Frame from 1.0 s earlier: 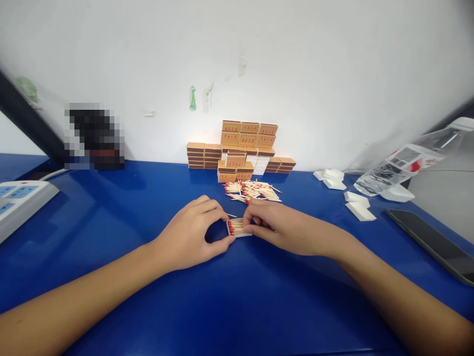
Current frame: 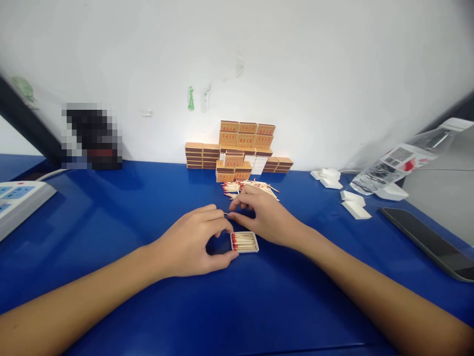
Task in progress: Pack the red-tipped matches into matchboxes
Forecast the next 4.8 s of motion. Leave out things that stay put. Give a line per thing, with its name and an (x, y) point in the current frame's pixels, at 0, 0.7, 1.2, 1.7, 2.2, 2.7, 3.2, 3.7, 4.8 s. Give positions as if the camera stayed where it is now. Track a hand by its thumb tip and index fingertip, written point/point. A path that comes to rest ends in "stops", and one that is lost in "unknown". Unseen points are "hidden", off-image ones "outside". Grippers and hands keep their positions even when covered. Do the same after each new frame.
white matchbox tray: (244, 241) (238, 228) (237, 227) (236, 227) (238, 229) (234, 223) (234, 220) (234, 220) (249, 198)
orange matchbox sleeve: (283, 160) (283, 160) (283, 160) (283, 160) (283, 160) (283, 160) (263, 175) (230, 198) (226, 196)
red-tipped match: (230, 215) (238, 224) hidden hidden hidden hidden hidden hidden hidden
left hand: (235, 252)/(231, 240) (228, 236)/(226, 225) (228, 235)/(225, 225) (229, 236)/(226, 225) (229, 237)/(226, 227) (227, 231)/(222, 223) (231, 227)/(226, 207) (224, 212)/(223, 195) (215, 202)/(221, 186)
right hand: (231, 214)/(232, 215) (242, 225)/(244, 229) (251, 218)/(257, 218) (243, 224)/(244, 228) (243, 225)/(242, 229) (285, 156)/(289, 162) unknown

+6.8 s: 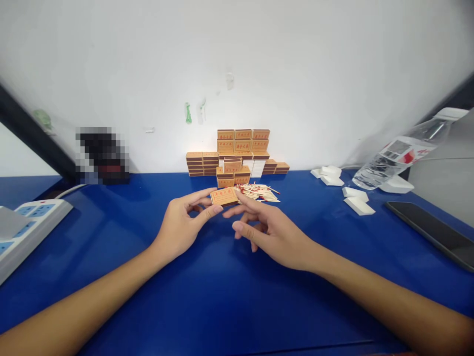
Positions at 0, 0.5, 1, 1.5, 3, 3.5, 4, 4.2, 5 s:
orange matchbox sleeve: (224, 197) (195, 152) (209, 149) stops
white matchbox tray: (331, 171) (331, 171) (331, 171) (331, 171) hidden (332, 170) (244, 227) (244, 227) (240, 223)
left hand: (222, 204)/(217, 188) (195, 155)/(191, 147) (207, 149)/(204, 148) (208, 164)/(206, 160) (210, 201)/(207, 201) (215, 205)/(212, 204) (239, 240)/(235, 211) (239, 241)/(235, 217) (232, 231)/(233, 219)
right hand: (235, 222)/(227, 189) (248, 209)/(242, 211) (256, 198)/(252, 204) (274, 182)/(271, 187) (326, 169)/(328, 171) (319, 173)/(320, 177) (252, 214)/(253, 219) (255, 215)/(250, 217) (256, 218)/(252, 221)

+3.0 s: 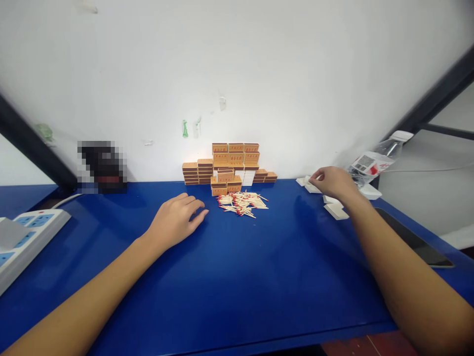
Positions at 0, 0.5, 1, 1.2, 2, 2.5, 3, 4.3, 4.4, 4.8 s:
white matchbox tray: hidden (313, 181) (237, 233) stops
small bunch of red-tipped matches: hidden hidden hidden hidden hidden hidden (245, 212) (239, 227) (235, 233) (239, 237)
left hand: (206, 211)/(203, 210) (211, 214)/(208, 213) (233, 246)/(229, 219) (232, 247)/(228, 225) (226, 238)/(227, 226) (225, 236)/(226, 226) (227, 239)/(228, 229) stops
right hand: (310, 180)/(311, 181) (303, 184)/(304, 187) (244, 222)/(244, 227) (246, 223)/(242, 225) (247, 225)/(244, 228) (255, 212)/(256, 215) (247, 213)/(252, 214) (240, 224)/(244, 226) (235, 229)/(239, 230) (247, 227)/(252, 230)

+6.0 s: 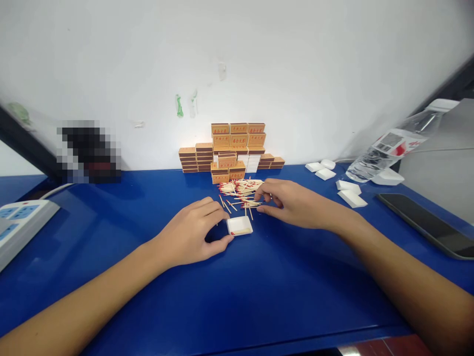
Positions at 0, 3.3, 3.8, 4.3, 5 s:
small bunch of red-tipped matches: hidden (255, 213) (240, 218) (239, 227) hidden
right hand: (258, 208)/(259, 204) (257, 212)/(269, 220) (249, 217)/(255, 223) (246, 225)/(251, 229) (246, 228)/(246, 232)

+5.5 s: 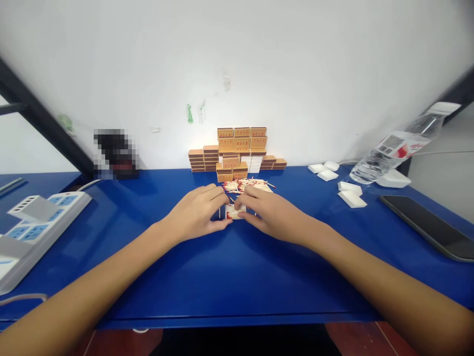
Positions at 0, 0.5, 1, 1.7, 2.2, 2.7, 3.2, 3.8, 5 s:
white matchbox tray: (236, 212) (230, 216) (229, 216) (201, 178) (226, 133) (246, 203) (238, 219) stops
red-tipped match: hidden hidden hidden hidden hidden (252, 188) (240, 213) (241, 218) (239, 220)
left hand: (231, 218)/(229, 209) (226, 224)/(224, 214) (226, 225)/(222, 213) (199, 186)/(191, 180) (224, 139)/(214, 134) (243, 211)/(237, 201) (235, 228)/(233, 215) (235, 227)/(232, 216) (236, 226)/(234, 212)
right hand: (242, 213)/(237, 212) (234, 220)/(235, 220) (239, 213)/(241, 215) (250, 215)/(253, 220) (260, 179)/(255, 184) (251, 183)/(255, 185) (243, 204)/(246, 208) (248, 207)/(254, 212) (244, 220)/(245, 221)

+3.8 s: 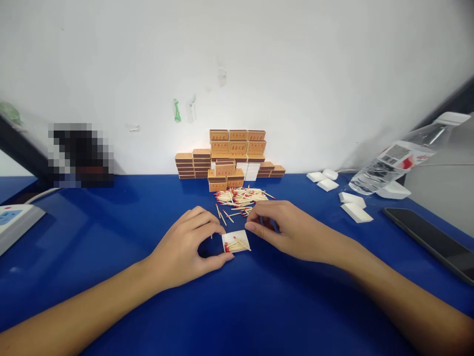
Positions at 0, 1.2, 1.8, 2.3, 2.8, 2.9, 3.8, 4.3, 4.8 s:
small bunch of red-tipped matches: hidden hidden hidden (249, 213) (250, 214) (251, 214) (251, 219) (252, 221) (239, 241)
right hand: (247, 227)/(254, 233) (241, 244)/(242, 245) (241, 245)/(245, 248) (253, 216)/(263, 218) (257, 214)/(259, 217) (255, 214)/(255, 212) (254, 219)/(259, 222) (256, 218)/(262, 227) (249, 235)/(249, 242)

